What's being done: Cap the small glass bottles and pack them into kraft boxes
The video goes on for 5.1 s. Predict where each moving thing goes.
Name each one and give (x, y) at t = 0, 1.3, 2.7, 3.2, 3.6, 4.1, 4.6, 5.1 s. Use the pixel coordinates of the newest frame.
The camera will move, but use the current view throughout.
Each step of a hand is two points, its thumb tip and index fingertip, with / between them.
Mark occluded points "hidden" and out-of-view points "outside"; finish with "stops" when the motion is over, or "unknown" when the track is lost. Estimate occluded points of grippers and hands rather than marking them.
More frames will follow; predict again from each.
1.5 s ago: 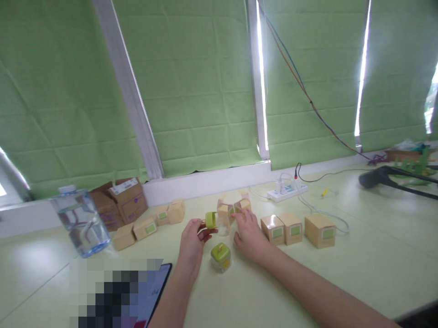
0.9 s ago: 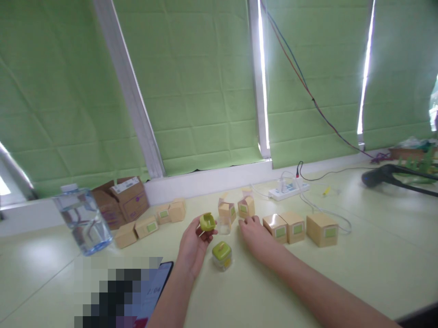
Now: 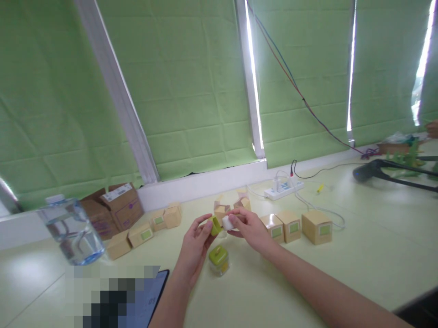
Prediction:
left hand: (213, 222)/(212, 216) (218, 226)/(216, 218) (220, 227)/(222, 219) (220, 225)/(221, 216) (233, 231)/(224, 211) (232, 234)/(224, 214) (229, 234)/(222, 215) (224, 232)/(219, 216)
right hand: (230, 215)/(228, 217) (223, 232)/(224, 222) (222, 235)/(219, 223) (223, 234)/(219, 226) (228, 222)/(225, 212) (227, 224)/(224, 214) (228, 221)/(225, 216) (232, 217)/(228, 214)

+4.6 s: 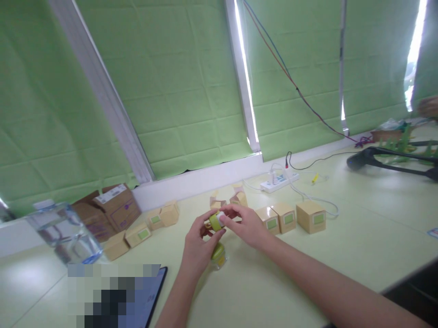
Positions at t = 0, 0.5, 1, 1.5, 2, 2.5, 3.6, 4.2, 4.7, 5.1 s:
green bottle cap: (215, 222) (211, 221) (207, 221) (201, 221) (210, 223) (214, 224) (215, 223) (218, 220) (223, 225) (223, 223)
white plastic cap insert: (221, 218) (218, 218) (213, 218) (207, 217) (217, 221) hidden (221, 222) hidden hidden hidden
small clear glass bottle: hidden hidden (218, 230) (218, 230) (222, 228) (227, 225) (226, 222) (225, 222) (228, 231) (227, 230)
left hand: (224, 229)/(217, 212) (219, 228)/(213, 212) (214, 226)/(208, 212) (211, 224)/(203, 213) (219, 229)/(212, 214) (222, 231)/(216, 217) (216, 225)/(212, 216) (219, 225)/(217, 216) (218, 224)/(220, 216) (229, 229)/(222, 217)
right hand: (221, 216)/(219, 212) (227, 212)/(222, 210) (226, 216)/(221, 225) (226, 238)/(225, 230) (226, 236)/(224, 211) (223, 234)/(219, 211) (222, 234)/(217, 214) (221, 232)/(216, 212) (219, 236)/(217, 220) (222, 239)/(219, 219)

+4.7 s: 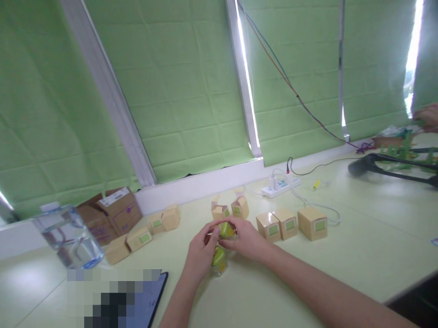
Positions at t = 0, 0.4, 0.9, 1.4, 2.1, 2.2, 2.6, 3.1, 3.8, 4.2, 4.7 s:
green bottle cap: (225, 230) (225, 228) (231, 236) (230, 236) (229, 241) (229, 241) (229, 241) (229, 235) (236, 208) (231, 220) (236, 211)
small clear glass bottle: (230, 236) (229, 235) (233, 243) (231, 244) (231, 248) (231, 248) (231, 248) (230, 244) (232, 215) (227, 227) (232, 219)
small glass bottle with green cap: (218, 261) (218, 261) (218, 261) (214, 247) (216, 250) stops
small kraft box with green label: (220, 212) (220, 212) (220, 212) (220, 212) (220, 212) (220, 212) (220, 212) (223, 211) (212, 211) (209, 220) (215, 225)
left hand: (220, 228)/(223, 221) (231, 234)/(224, 222) (224, 241)/(220, 230) (227, 250)/(222, 229) (216, 235)/(220, 241) (216, 236)/(220, 242) (209, 221)/(211, 219) (224, 211)/(221, 205) (209, 217)/(195, 210) (216, 228)/(209, 220) (223, 231)/(216, 222)
right hand: (221, 241)/(219, 225) (224, 244)/(221, 223) (230, 253)/(227, 232) (229, 248)/(222, 224) (225, 233)/(227, 241) (225, 233)/(227, 240) (224, 230)/(223, 236) (226, 241)/(222, 235) (229, 213)/(228, 202) (225, 227)/(220, 217) (224, 224)/(228, 204)

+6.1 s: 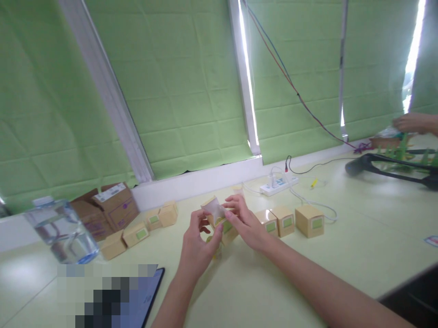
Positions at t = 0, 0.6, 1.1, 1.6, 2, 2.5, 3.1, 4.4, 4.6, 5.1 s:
small kraft box with green label: (225, 229) (222, 237) (223, 231) (226, 231) (227, 230) (231, 232) (231, 233) (220, 236) (220, 236) (216, 224)
left hand: (221, 226)/(211, 216) (217, 224)/(216, 221) (207, 214)/(205, 212) (213, 218)/(213, 218) (214, 220)/(216, 218) (217, 223)/(221, 220) (219, 223)/(220, 222) (214, 223)/(217, 218) (214, 223)/(218, 223) (205, 215)/(206, 207)
right hand: (228, 213)/(226, 202) (221, 221)/(214, 220) (222, 221)/(216, 215) (223, 222)/(221, 211) (223, 222)/(221, 211) (226, 217)/(221, 215) (228, 215)/(222, 217) (224, 227)/(223, 219) (223, 227)/(221, 223) (220, 229)/(216, 210)

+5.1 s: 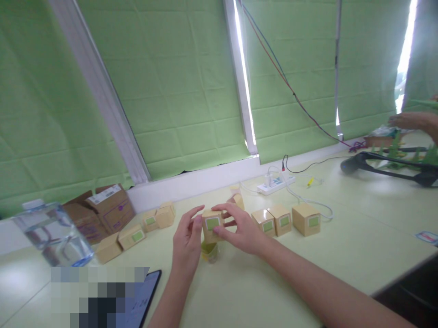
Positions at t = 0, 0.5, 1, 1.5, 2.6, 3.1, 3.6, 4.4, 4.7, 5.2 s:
small glass bottle with green cap: (209, 251) (209, 247) (196, 236) (211, 227) (227, 203) (232, 197) (220, 214) (212, 222) (209, 225) (210, 236)
small kraft box with green label: (213, 226) (222, 226) (221, 232) stops
small kraft box with green label: (235, 200) (235, 200) (235, 200) (235, 200) hidden (210, 210) (212, 229) (218, 238) (215, 240) (218, 242)
left hand: (201, 216)/(203, 208) (216, 248)/(215, 232) (208, 230)/(201, 222) (209, 224)/(209, 213) (236, 192)/(236, 189) (216, 200)/(198, 188) (222, 231)/(216, 221) (227, 238)/(212, 225) (225, 238)/(207, 225) (225, 235)/(210, 225)
right hand: (217, 231)/(213, 211) (227, 231)/(219, 214) (220, 235)/(210, 222) (211, 241)/(209, 220) (228, 207)/(230, 193) (232, 203)/(235, 189) (226, 222)/(223, 202) (218, 231)/(216, 209) (216, 234)/(213, 213) (224, 216)/(217, 212)

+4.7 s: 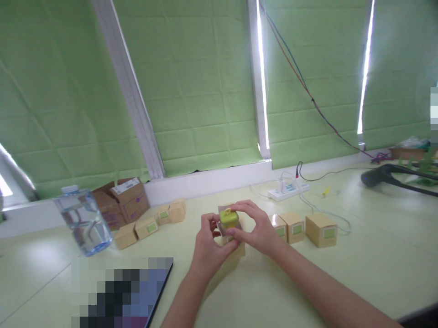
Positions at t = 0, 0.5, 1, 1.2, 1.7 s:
small glass bottle with green cap: (229, 221) (228, 232) hidden hidden hidden
left hand: (237, 237)/(221, 222) (238, 234)/(223, 222) (229, 229)/(225, 226) (230, 226)/(217, 215) (220, 220)/(222, 219)
right hand: (230, 232)/(228, 211) (238, 215)/(231, 211) (233, 223)/(228, 220) (232, 225)/(228, 223) (234, 221)/(234, 217)

